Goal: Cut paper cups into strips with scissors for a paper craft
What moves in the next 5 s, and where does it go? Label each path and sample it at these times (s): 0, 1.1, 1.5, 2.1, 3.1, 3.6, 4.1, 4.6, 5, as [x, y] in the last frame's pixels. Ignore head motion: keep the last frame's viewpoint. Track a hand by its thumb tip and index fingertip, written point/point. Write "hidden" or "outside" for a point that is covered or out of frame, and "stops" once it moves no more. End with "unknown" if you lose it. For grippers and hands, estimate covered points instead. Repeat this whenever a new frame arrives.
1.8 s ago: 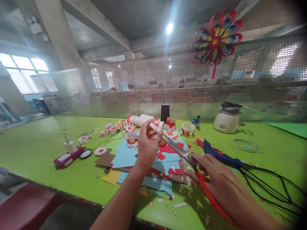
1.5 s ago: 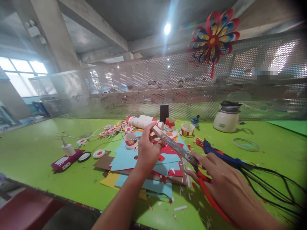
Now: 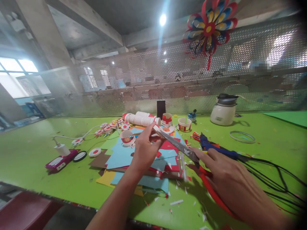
large red-handled scissors: [196, 161] [197, 164] [198, 165] [201, 163] [208, 158] [207, 156] [215, 151] [212, 156] [213, 158]
shallow white paper cup base: [156, 132] [156, 132] [156, 132] [156, 132] [156, 130] [159, 136] [153, 141] [156, 144] [157, 145]
left hand: [164, 138]/[157, 122] [163, 138]/[157, 121] [163, 138]/[157, 120] [166, 139]/[159, 124] [166, 138]/[158, 122] [156, 135]/[164, 121] [144, 127]/[164, 139] [147, 126]/[165, 143] [151, 128]/[165, 139]
right hand: [205, 163]/[192, 151] [200, 167]/[189, 154] [199, 169]/[189, 159] [201, 165]/[190, 154] [200, 159]/[193, 150] [204, 160]/[194, 151] [223, 154]/[205, 140] [224, 157]/[202, 145] [225, 158]/[204, 146]

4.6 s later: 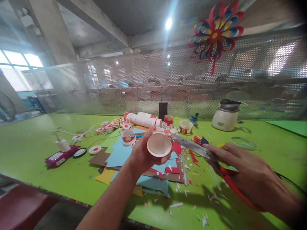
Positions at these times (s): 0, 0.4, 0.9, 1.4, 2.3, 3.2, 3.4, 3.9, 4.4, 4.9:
large red-handled scissors: [215, 160] [216, 162] [216, 162] [216, 164] [217, 165] [217, 165] [217, 164] [217, 166] [215, 166] [212, 169]
shallow white paper cup base: [159, 144] [160, 145] [163, 146] [164, 148] [165, 148] [166, 149] [167, 148] [166, 148] [165, 147] [165, 146]
left hand: [151, 126]/[169, 144] [156, 128]/[168, 140] [158, 134]/[167, 138] [160, 135]/[171, 139] [161, 135]/[171, 143] [163, 133]/[172, 149] [163, 133]/[175, 151] [163, 133]/[176, 150] [164, 132]/[172, 148] [164, 130]/[171, 149]
right hand: [227, 161]/[205, 148] [228, 162]/[206, 149] [225, 161]/[208, 148] [226, 164]/[206, 152] [224, 165]/[207, 152] [226, 165]/[208, 153] [227, 164]/[208, 153] [225, 167]/[207, 154] [224, 167]/[206, 155] [222, 170]/[202, 160]

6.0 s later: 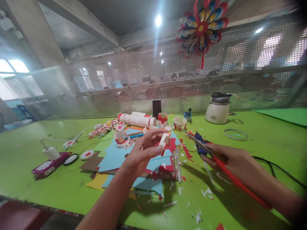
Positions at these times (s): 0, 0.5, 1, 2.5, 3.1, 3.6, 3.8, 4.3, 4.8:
large red-handled scissors: [214, 158] [212, 159] [208, 162] [205, 166] [204, 167] [205, 168] stops
shallow white paper cup base: [164, 142] [160, 136] [155, 132] [160, 136] stops
left hand: [163, 150]/[167, 133] [167, 144]/[162, 126] [163, 138]/[155, 123] [167, 144]/[161, 128] [165, 143]/[159, 127] [164, 143]/[158, 127] [165, 144]/[158, 128] stops
right hand: [204, 155]/[199, 151] [205, 160]/[197, 151] [207, 166]/[197, 154] [215, 169]/[197, 153] [214, 172]/[197, 155] [212, 173]/[198, 156] [211, 172]/[198, 157] [211, 173]/[196, 158] [211, 173]/[196, 159]

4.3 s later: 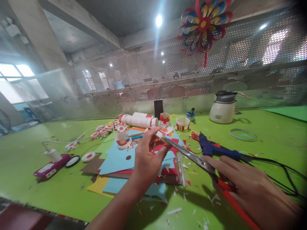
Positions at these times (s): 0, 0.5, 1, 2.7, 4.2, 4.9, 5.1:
large red-handled scissors: [213, 172] [213, 174] [214, 173] [231, 161] [224, 159] [226, 166] [227, 166]
shallow white paper cup base: [161, 137] [160, 137] [162, 138] [170, 144] [197, 171] [180, 149] [168, 140]
left hand: [170, 146]/[162, 129] [170, 145]/[162, 130] [169, 146]/[162, 129] [177, 153]/[175, 132] [203, 185]/[205, 162] [183, 156]/[184, 139] [165, 142]/[172, 129]
right hand: [219, 178]/[202, 161] [219, 177]/[202, 162] [222, 178]/[204, 161] [215, 162]/[212, 161] [210, 172]/[197, 154] [210, 172]/[202, 165] [214, 172]/[204, 171]

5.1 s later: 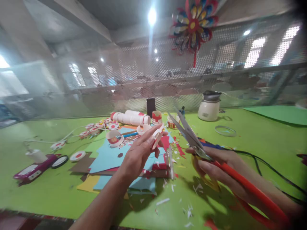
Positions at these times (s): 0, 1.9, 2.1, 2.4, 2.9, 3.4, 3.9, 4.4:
large red-handled scissors: [207, 157] [203, 170] [204, 169] [203, 168] [204, 158] [197, 159] [200, 153] [202, 152]
shallow white paper cup base: [158, 136] [153, 130] [153, 131] [153, 131] [151, 133] [152, 135] [154, 137] [156, 138]
left hand: [154, 138]/[162, 126] [148, 135]/[155, 125] [148, 135]/[155, 125] [149, 134]/[155, 125] [148, 132]/[154, 124] [146, 130]/[155, 121] [147, 128]/[158, 127] [154, 138]/[157, 125]
right hand: [196, 163]/[189, 163] [199, 175]/[195, 184] [198, 176]/[201, 190] [195, 173]/[192, 182] [196, 162]/[193, 166] [194, 162]/[185, 154] [191, 158]/[187, 149] [190, 161]/[185, 144]

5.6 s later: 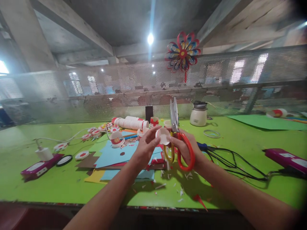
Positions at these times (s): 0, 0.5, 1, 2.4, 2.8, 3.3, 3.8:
large red-handled scissors: [176, 132] [176, 137] [176, 136] [173, 153] stops
shallow white paper cup base: [163, 136] [164, 146] [165, 146] [145, 129] stops
left hand: [160, 136]/[162, 127] [160, 137]/[170, 140] [160, 138]/[168, 138] [143, 127]/[147, 121] [143, 127]/[146, 120] [144, 128]/[148, 122] [145, 128]/[148, 123]
right hand: [167, 136]/[165, 130] [166, 145]/[163, 133] [167, 144]/[164, 132] [163, 154]/[167, 157] stops

